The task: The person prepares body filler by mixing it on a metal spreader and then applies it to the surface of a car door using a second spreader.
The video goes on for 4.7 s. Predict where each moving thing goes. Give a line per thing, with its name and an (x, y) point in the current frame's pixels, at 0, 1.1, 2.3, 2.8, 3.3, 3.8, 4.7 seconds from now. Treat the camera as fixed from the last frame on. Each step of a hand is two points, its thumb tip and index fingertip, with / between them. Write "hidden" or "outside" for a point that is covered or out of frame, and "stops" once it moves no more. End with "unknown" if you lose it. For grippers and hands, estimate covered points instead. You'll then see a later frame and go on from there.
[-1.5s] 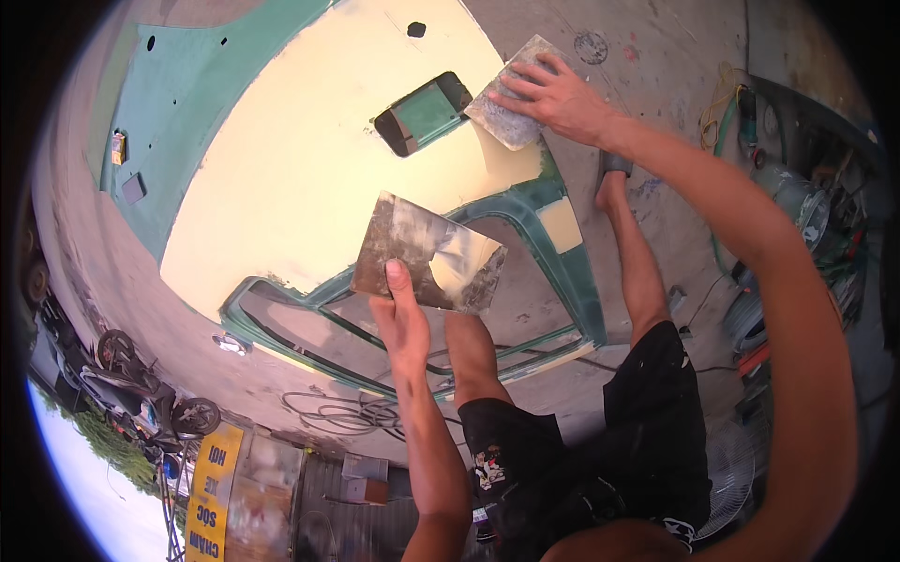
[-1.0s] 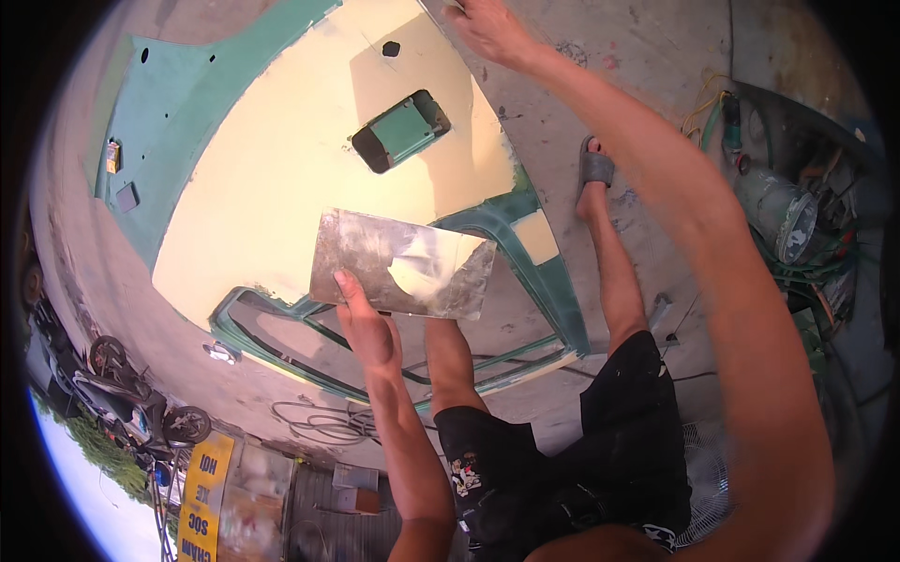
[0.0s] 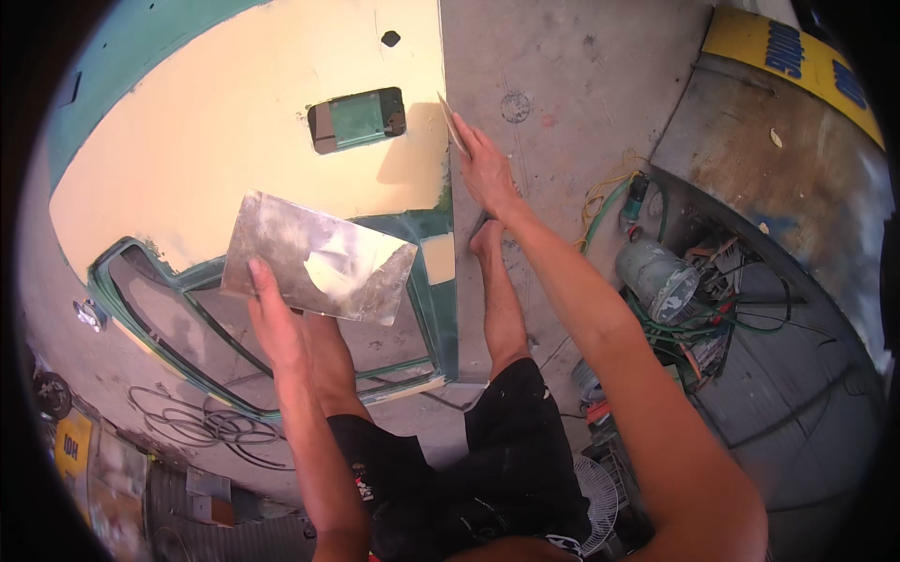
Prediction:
long rectangular metal spreader: (318, 260) (308, 274) (291, 250) (297, 240) (361, 244) (344, 230) (369, 243)
short filler-stained metal spreader: (453, 125) (430, 147) hidden (425, 151) (480, 153) (439, 270) (405, 157)
left hand: (250, 262)/(265, 247) (243, 278)/(269, 254) (221, 247)/(243, 218) (228, 235)/(251, 207) (308, 212)/(320, 196) (344, 235)/(311, 209) (347, 180)/(371, 181)
right hand: (466, 153)/(460, 117) (446, 161)/(413, 133) outside (438, 165)/(412, 140) (464, 187)/(450, 162) (445, 276)/(428, 256) (387, 173)/(431, 151)

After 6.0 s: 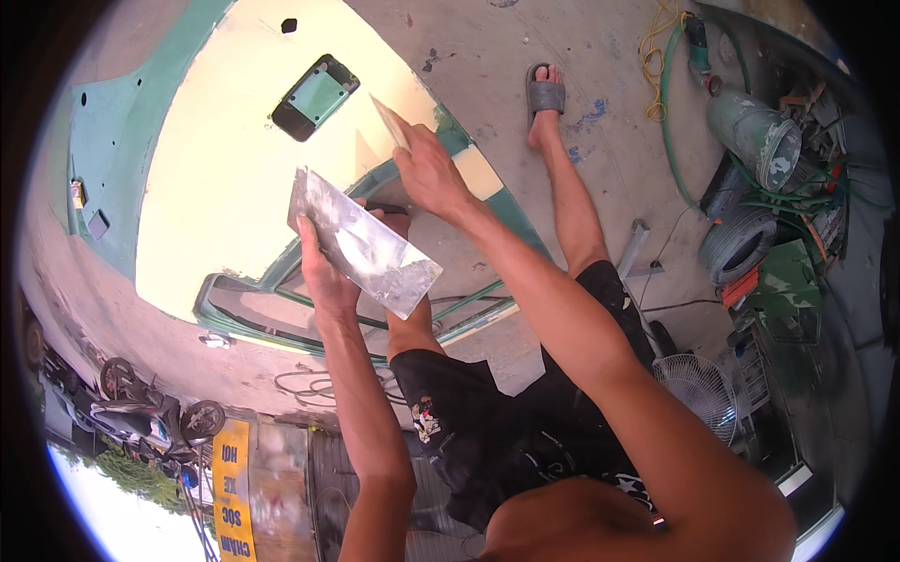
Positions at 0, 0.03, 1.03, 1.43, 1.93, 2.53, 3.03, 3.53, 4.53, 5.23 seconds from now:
long rectangular metal spreader: (361, 243) (363, 239) (424, 208) (299, 146) (340, 191) (290, 202) (355, 259) (410, 196) (409, 210) (412, 216)
short filler-stained metal spreader: (391, 124) (412, 132) (392, 103) (438, 135) (388, 27) (434, 183) (527, 118) (400, 94) (398, 121) (401, 121)
left hand: (305, 215)/(333, 185) (301, 220)/(329, 190) (363, 153)/(390, 141) (271, 167)/(292, 144) (263, 211)/(292, 168) (278, 219)/(268, 201) (305, 232)/(327, 217) (361, 158)/(386, 146) (366, 181)/(388, 169) (368, 185)/(389, 172)
right hand: (398, 155)/(398, 125) (409, 145)/(409, 121) (416, 107)/(403, 138) (440, 109)/(440, 95) outside (437, 162)/(431, 146) (539, 131)/(518, 98) (395, 124)/(411, 82) (413, 141)/(415, 106) (409, 143)/(417, 108)

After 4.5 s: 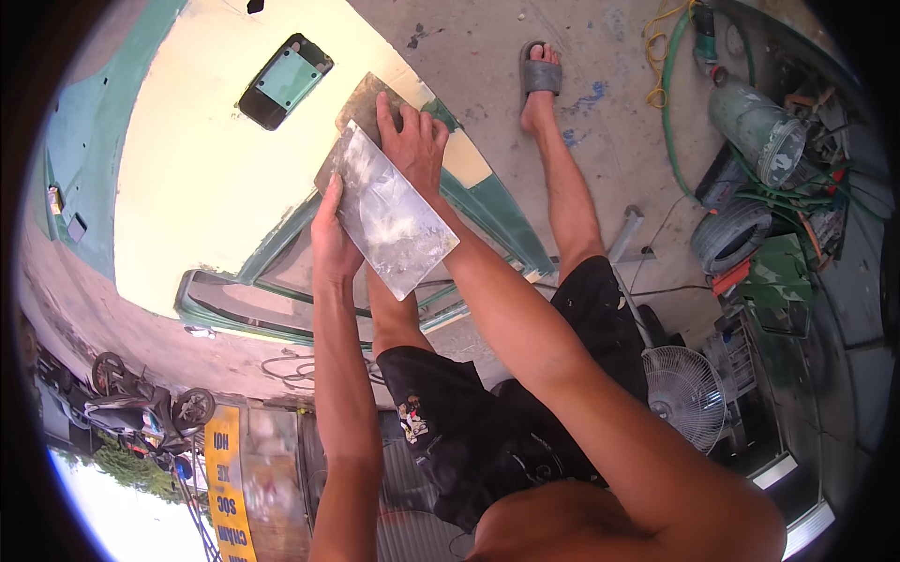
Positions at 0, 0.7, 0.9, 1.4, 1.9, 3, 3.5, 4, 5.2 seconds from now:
long rectangular metal spreader: (384, 208) (387, 215) (398, 211) (384, 210) (369, 194) (372, 187) (381, 179) (392, 175) (291, 323)
short filler-stained metal spreader: (371, 111) (375, 111) (389, 102) (372, 106) (360, 93) (364, 85) (368, 77) (380, 71) (495, 61)
left hand: (336, 179)/(360, 164) (338, 184)/(362, 168) (343, 178)/(367, 164) (335, 177)/(358, 160) (318, 166)/(342, 151) (317, 156)/(341, 140) (322, 152)/(347, 137) (330, 146)/(353, 131) (250, 341)/(258, 309)
right hand: (388, 133)/(389, 95) (384, 134)/(392, 97) (393, 126)/(406, 88) (387, 127)/(396, 90) (361, 121)/(379, 82) (359, 118)/(382, 72) (358, 106)/(390, 63) (361, 104)/(400, 59) (506, 65)/(492, 53)

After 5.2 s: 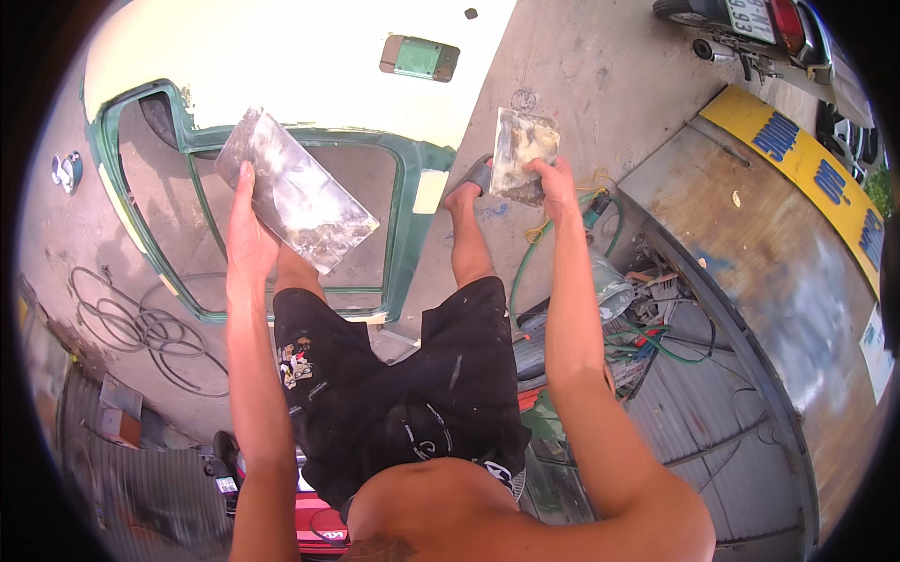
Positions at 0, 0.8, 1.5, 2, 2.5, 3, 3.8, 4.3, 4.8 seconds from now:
long rectangular metal spreader: (295, 188) hidden hidden outside outside outside (769, 542) (737, 507) (710, 528)
short filler-stained metal spreader: (525, 156) (738, 422) outside outside (712, 515) (748, 513) outside (692, 414) (694, 439)
right hand: (530, 162)/(524, 152) (773, 439)/(797, 366) outside (700, 559)/outside (709, 523)/(726, 507) (750, 537)/(774, 506) outside (727, 409)/(725, 391) (730, 466)/(734, 457)

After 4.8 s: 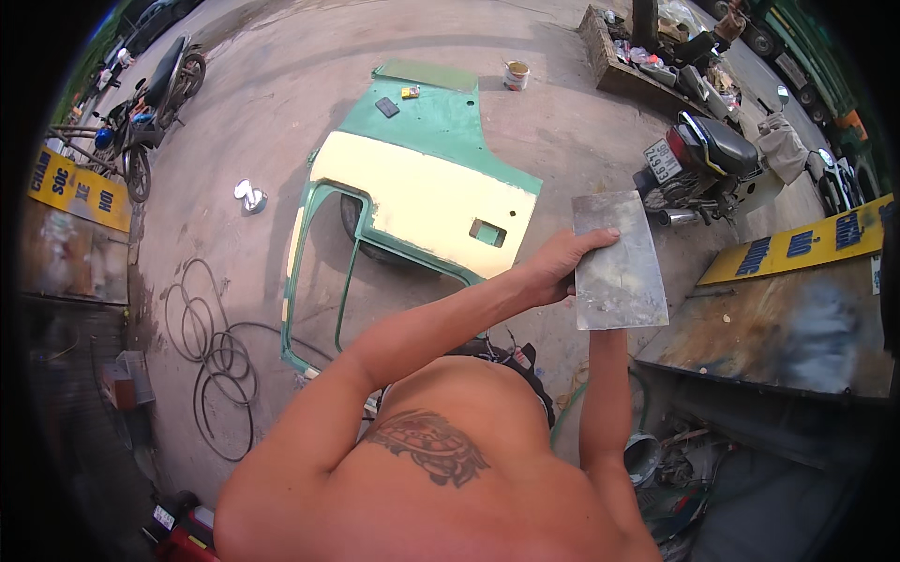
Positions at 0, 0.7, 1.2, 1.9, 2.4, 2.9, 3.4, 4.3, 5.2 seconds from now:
long rectangular metal spreader: (619, 260) (528, 162) (576, 222) (567, 232) (585, 227) (570, 223) (561, 206) (490, 150) (599, 171)
short filler-stained metal spreader: (642, 328) (591, 254) (709, 247) (666, 252) (705, 267) (658, 249) (614, 269) (596, 220) (595, 234)
left hand: (606, 223)/(612, 235) (539, 175)/(540, 184) (576, 208)/(586, 218) (569, 224)/(569, 215) (588, 212)/(584, 198) (580, 218)/(578, 208) (559, 187)/(568, 189) (491, 142)/(505, 153) (593, 194)/(592, 175)
right hand: (627, 262)/(603, 238) (613, 237)/(603, 224) (739, 247)/(734, 227) (688, 281)/(689, 244) (712, 293)/(730, 246) (653, 280)/(651, 246) (649, 253)/(642, 227) (606, 207)/(585, 192) (626, 227)/(630, 213)

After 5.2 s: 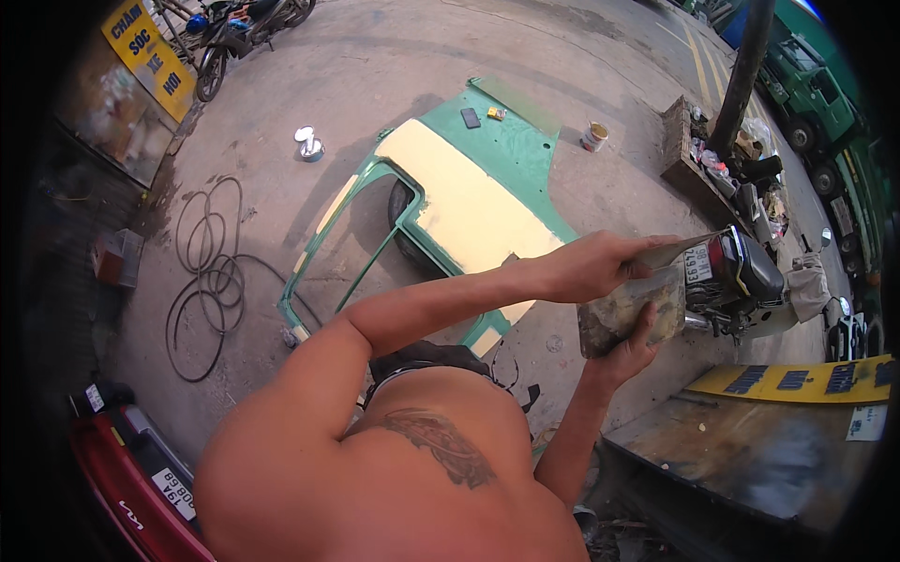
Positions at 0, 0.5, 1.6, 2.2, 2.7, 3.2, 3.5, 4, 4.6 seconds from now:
long rectangular metal spreader: (661, 253) (645, 287) (637, 349) (650, 306) (628, 278) (603, 208) (619, 207) (629, 210) (628, 298)
short filler-stained metal spreader: (631, 306) (749, 342) (697, 304) (711, 372) (640, 387) (651, 309) (648, 314) (660, 324) (715, 330)
left hand: (651, 270)/(653, 254) (654, 286)/(654, 275) (651, 319)/(653, 317) (658, 278)/(660, 283) (641, 263)/(641, 273) (597, 191)/(608, 197) (620, 217)/(621, 212) (633, 238)/(634, 247) (634, 317)/(623, 300)
right hand: (661, 308)/(666, 298) (765, 359)/(772, 341) (685, 307)/(670, 288) (708, 355)/(694, 343) (667, 370)/(653, 305) (672, 316)/(675, 288) (658, 316)/(665, 303) (652, 322)/(665, 306) (727, 334)/(740, 328)

